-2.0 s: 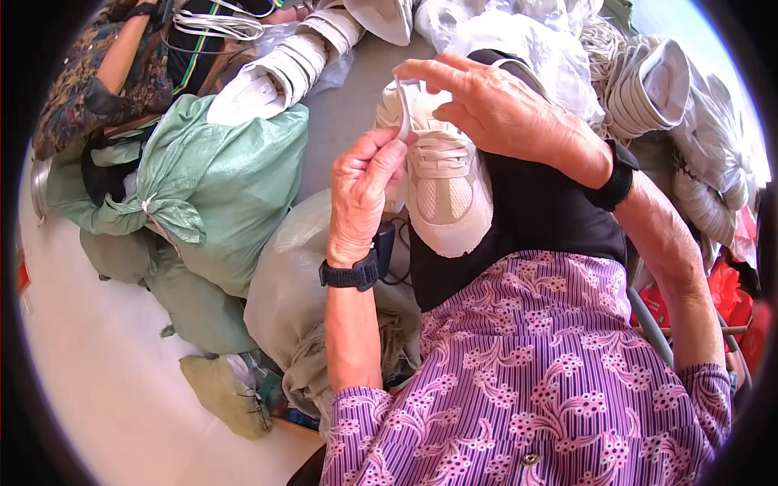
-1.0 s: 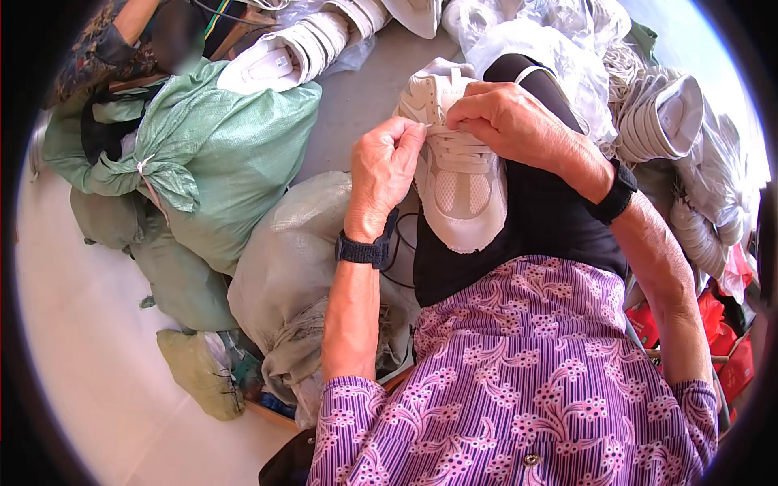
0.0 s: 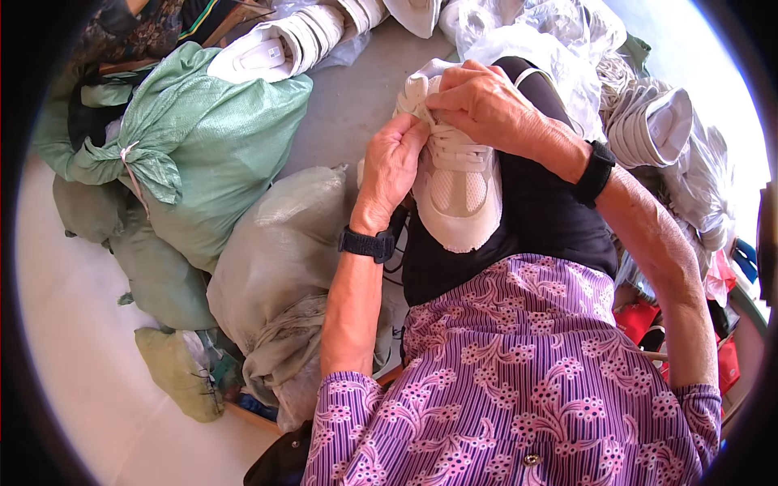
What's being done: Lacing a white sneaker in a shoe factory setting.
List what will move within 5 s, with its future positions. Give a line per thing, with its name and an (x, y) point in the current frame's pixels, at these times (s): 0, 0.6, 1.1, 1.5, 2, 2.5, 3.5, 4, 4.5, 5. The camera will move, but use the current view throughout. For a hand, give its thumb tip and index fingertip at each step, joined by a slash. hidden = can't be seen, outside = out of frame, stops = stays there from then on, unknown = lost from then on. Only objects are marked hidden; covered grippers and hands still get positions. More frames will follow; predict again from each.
white shoelace: (447, 139) (444, 144) (464, 130) (477, 128) (479, 137) (474, 124) (464, 121) (463, 111) (476, 129) (463, 128)
left hand: (423, 123)/(429, 130) (423, 124)/(422, 137) (415, 103)/(407, 104) (473, 123)/(475, 124) (470, 128)/(466, 122) (468, 76)/(469, 72) (444, 51)/(454, 59) (463, 123)/(405, 86) (472, 177)/(419, 108) (440, 132)/(443, 117)
right hand: (444, 111)/(439, 112) (435, 120)/(431, 117) (530, 82)/(531, 78) (499, 139)/(501, 137) (493, 133)/(478, 97) (477, 103)/(479, 98) (458, 39)/(442, 42) (442, 29)/(430, 40) outside (500, 105)/(491, 92)

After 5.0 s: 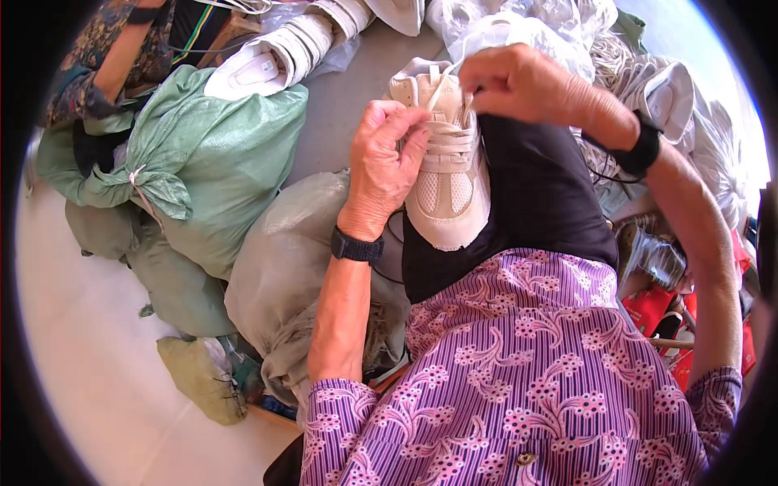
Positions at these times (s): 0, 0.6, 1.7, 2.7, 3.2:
white shoelace: (446, 125) (441, 124) (459, 116) (455, 120) (464, 119)
left hand: (425, 131)/(426, 115) (420, 128)/(417, 113) (452, 109)/(448, 103) (434, 86)/(435, 70) (417, 143)/(422, 141)
right hand: (481, 98)/(471, 86) (470, 116)/(476, 111) (486, 45)/(491, 44) (553, 7)/(529, 24) unknown

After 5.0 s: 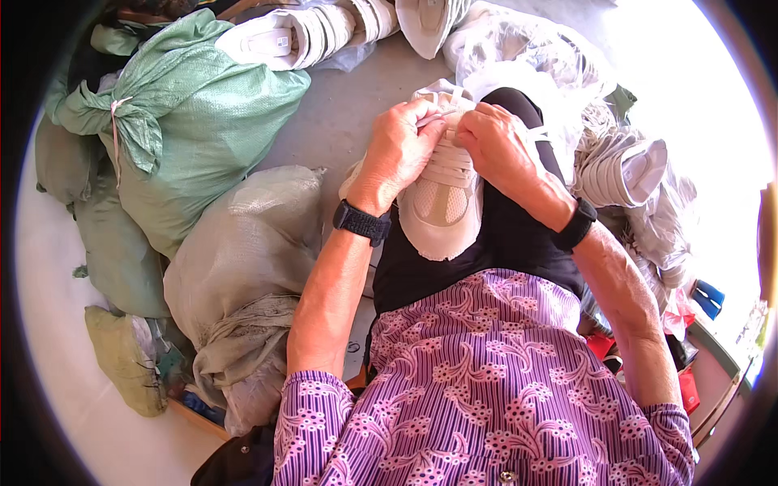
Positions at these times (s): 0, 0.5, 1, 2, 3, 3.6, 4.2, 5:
left hand: (449, 121)/(446, 109) (450, 138)/(451, 124) (422, 100)/(413, 94) (392, 76)/(391, 75) (443, 127)/(435, 122) (431, 132)/(433, 118) (436, 128)/(437, 119) (430, 105)/(422, 116)
right hand: (461, 137)/(469, 138) (475, 142)/(471, 140) (456, 123)/(458, 118) (474, 141)/(472, 139) (466, 130)/(469, 132) (471, 138)/(469, 128) (463, 132)/(463, 131) (473, 131)/(470, 122)

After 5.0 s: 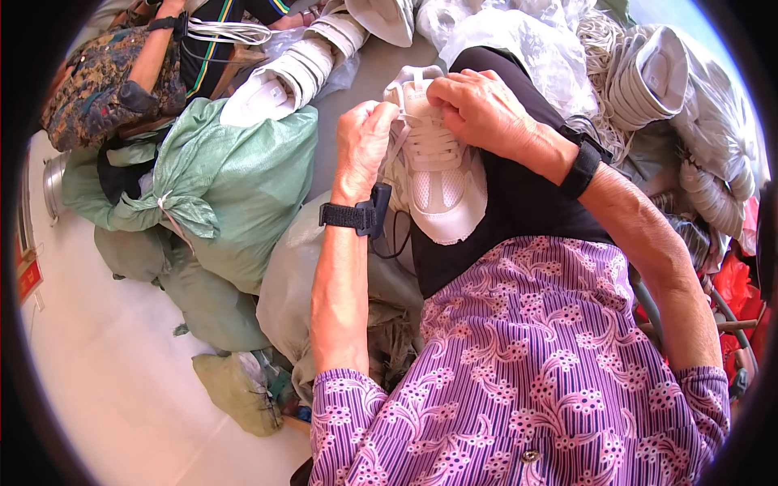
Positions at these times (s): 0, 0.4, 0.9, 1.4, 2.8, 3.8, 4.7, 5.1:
left hand: (395, 104)/(396, 116) (395, 98)/(396, 110) (390, 104)/(389, 117) (392, 97)/(390, 106) (413, 124)/(409, 115) (396, 94)/(394, 113) (408, 104)/(394, 114) (407, 120)/(393, 124)

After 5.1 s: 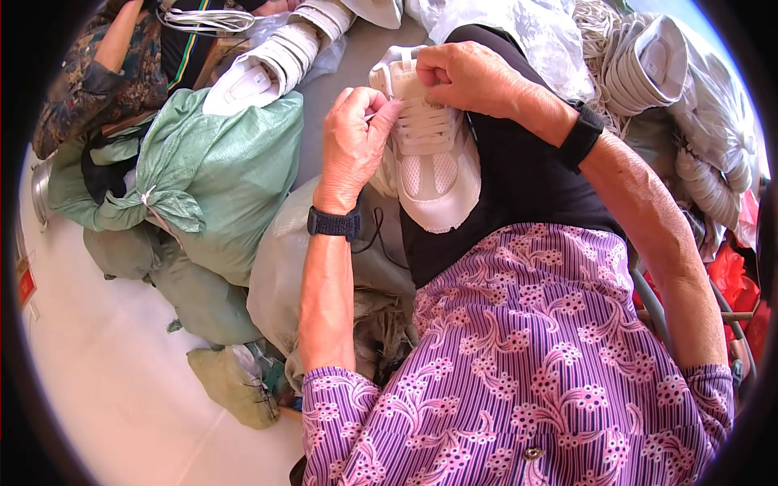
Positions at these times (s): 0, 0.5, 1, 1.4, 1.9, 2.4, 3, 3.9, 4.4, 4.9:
left hand: (398, 101)/(383, 105) (370, 88)/(366, 97) (398, 103)/(393, 99) (410, 106)/(405, 104) (396, 103)/(390, 96) (401, 105)/(399, 98) (412, 104)/(403, 99) (351, 90)/(348, 74) (371, 80)/(373, 73) (384, 86)/(386, 77)
right hand: (436, 88)/(438, 80) (435, 88)/(438, 80) (438, 81)/(435, 81) (436, 80)/(437, 81) (435, 83)/(437, 83) (437, 90)/(440, 87) (437, 94)/(435, 92) (510, 54)/(508, 48) (573, 32)/(573, 27) (545, 60)/(542, 48)

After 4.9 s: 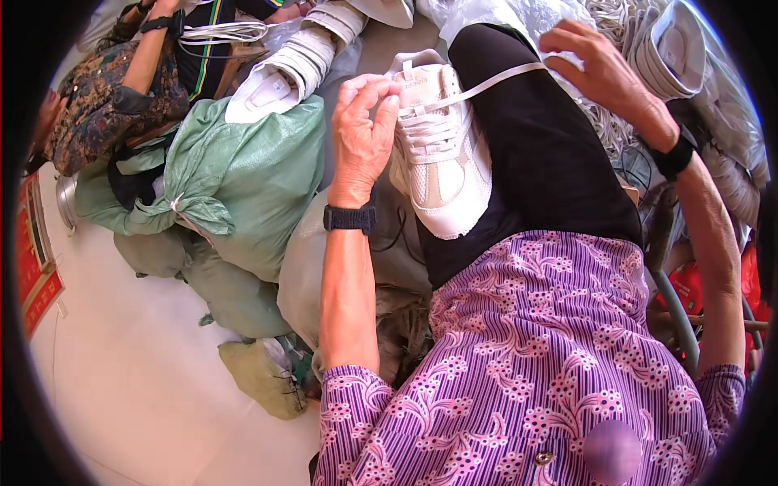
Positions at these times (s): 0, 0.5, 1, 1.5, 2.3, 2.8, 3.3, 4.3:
white shoelace: (433, 112) (434, 116) (432, 118) (435, 125) (436, 122) (443, 124) (441, 122) (458, 110)
left hand: (394, 96)/(395, 87) (410, 117)/(408, 112) (395, 123)/(388, 123) (414, 114)/(408, 113) (402, 97)/(403, 87) (409, 114)/(400, 109) (412, 112)/(401, 114) (375, 116)/(382, 126)
right hand: (555, 58)/(551, 46) (469, 93)/(468, 92) (458, 95)/(452, 89) (462, 100)/(451, 100) (465, 92)/(470, 92) (484, 97)/(481, 91) (503, 112)/(497, 112) (721, 149)/(714, 148)

